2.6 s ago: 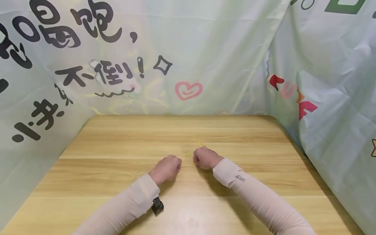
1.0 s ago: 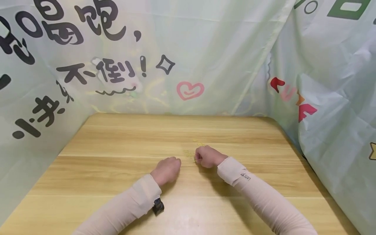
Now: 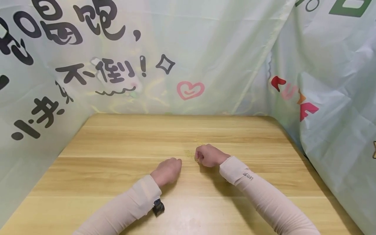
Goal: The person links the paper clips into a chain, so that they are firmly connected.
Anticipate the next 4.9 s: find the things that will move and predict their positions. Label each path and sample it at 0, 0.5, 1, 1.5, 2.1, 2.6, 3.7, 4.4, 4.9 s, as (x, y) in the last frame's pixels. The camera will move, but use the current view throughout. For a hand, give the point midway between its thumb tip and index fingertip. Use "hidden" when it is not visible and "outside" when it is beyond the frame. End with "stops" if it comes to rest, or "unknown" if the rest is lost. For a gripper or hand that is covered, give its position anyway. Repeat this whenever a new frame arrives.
yellow paper clip: (198, 161) (198, 158) (198, 158) (199, 157) (199, 156) (198, 153) (194, 151) (190, 153) (187, 152)
left hand: (178, 173) (178, 173) (179, 172) (178, 171) (180, 163) (180, 161) (184, 159) stops
right hand: (203, 160) (203, 160) (204, 161) (203, 161) (202, 157) (200, 155) (196, 153) (192, 154) (191, 154)

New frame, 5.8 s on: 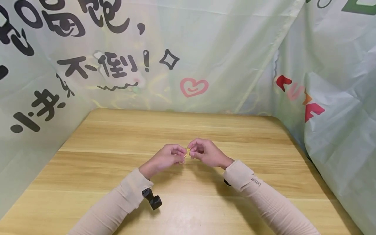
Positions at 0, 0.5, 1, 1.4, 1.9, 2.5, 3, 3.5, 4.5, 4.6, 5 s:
right hand: (192, 153) (193, 153) (194, 154) (194, 155) (194, 151) (192, 151) (191, 152) (193, 149) (203, 161) stops

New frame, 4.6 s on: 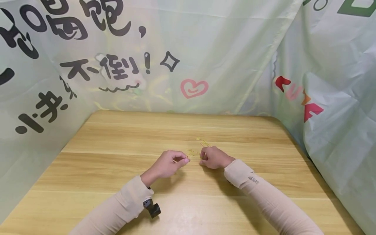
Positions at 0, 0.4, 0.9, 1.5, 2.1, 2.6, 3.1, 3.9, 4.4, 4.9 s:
yellow paper clip: (187, 157) (187, 158) (187, 159) (187, 158) (186, 159) (185, 159) (185, 158) (184, 159) (180, 164) (179, 166)
yellow paper clip: (201, 161) (202, 161) (203, 162) (203, 163) (202, 156) (202, 154) (199, 151) (197, 149) (195, 147) (193, 147)
right hand: (204, 162) (205, 163) (206, 163) (209, 163) (202, 156) (202, 153) (202, 154) (198, 150) stops

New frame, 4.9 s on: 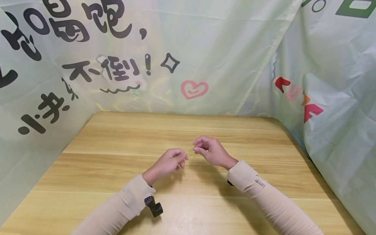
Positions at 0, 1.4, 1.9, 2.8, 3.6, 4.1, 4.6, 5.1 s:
yellow paper clip: (193, 148) (190, 151) (191, 151) (191, 154) (188, 155) (189, 156) stops
right hand: (196, 149) (193, 152) (195, 151) (192, 151) (197, 148) (200, 154) (201, 158) (202, 158)

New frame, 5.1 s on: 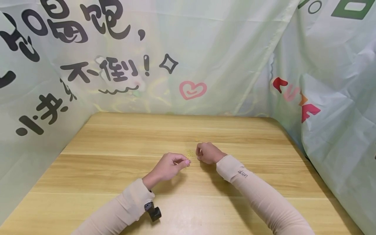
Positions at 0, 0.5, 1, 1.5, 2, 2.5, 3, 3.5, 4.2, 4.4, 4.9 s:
yellow paper clip: (199, 159) (199, 159) (197, 156) (197, 154) (196, 150) (194, 149) (193, 149) (192, 147) (189, 151) stops
right hand: (201, 158) (202, 159) (201, 158) (199, 156) (197, 153) (197, 152) (197, 148) (195, 148) (192, 150) stops

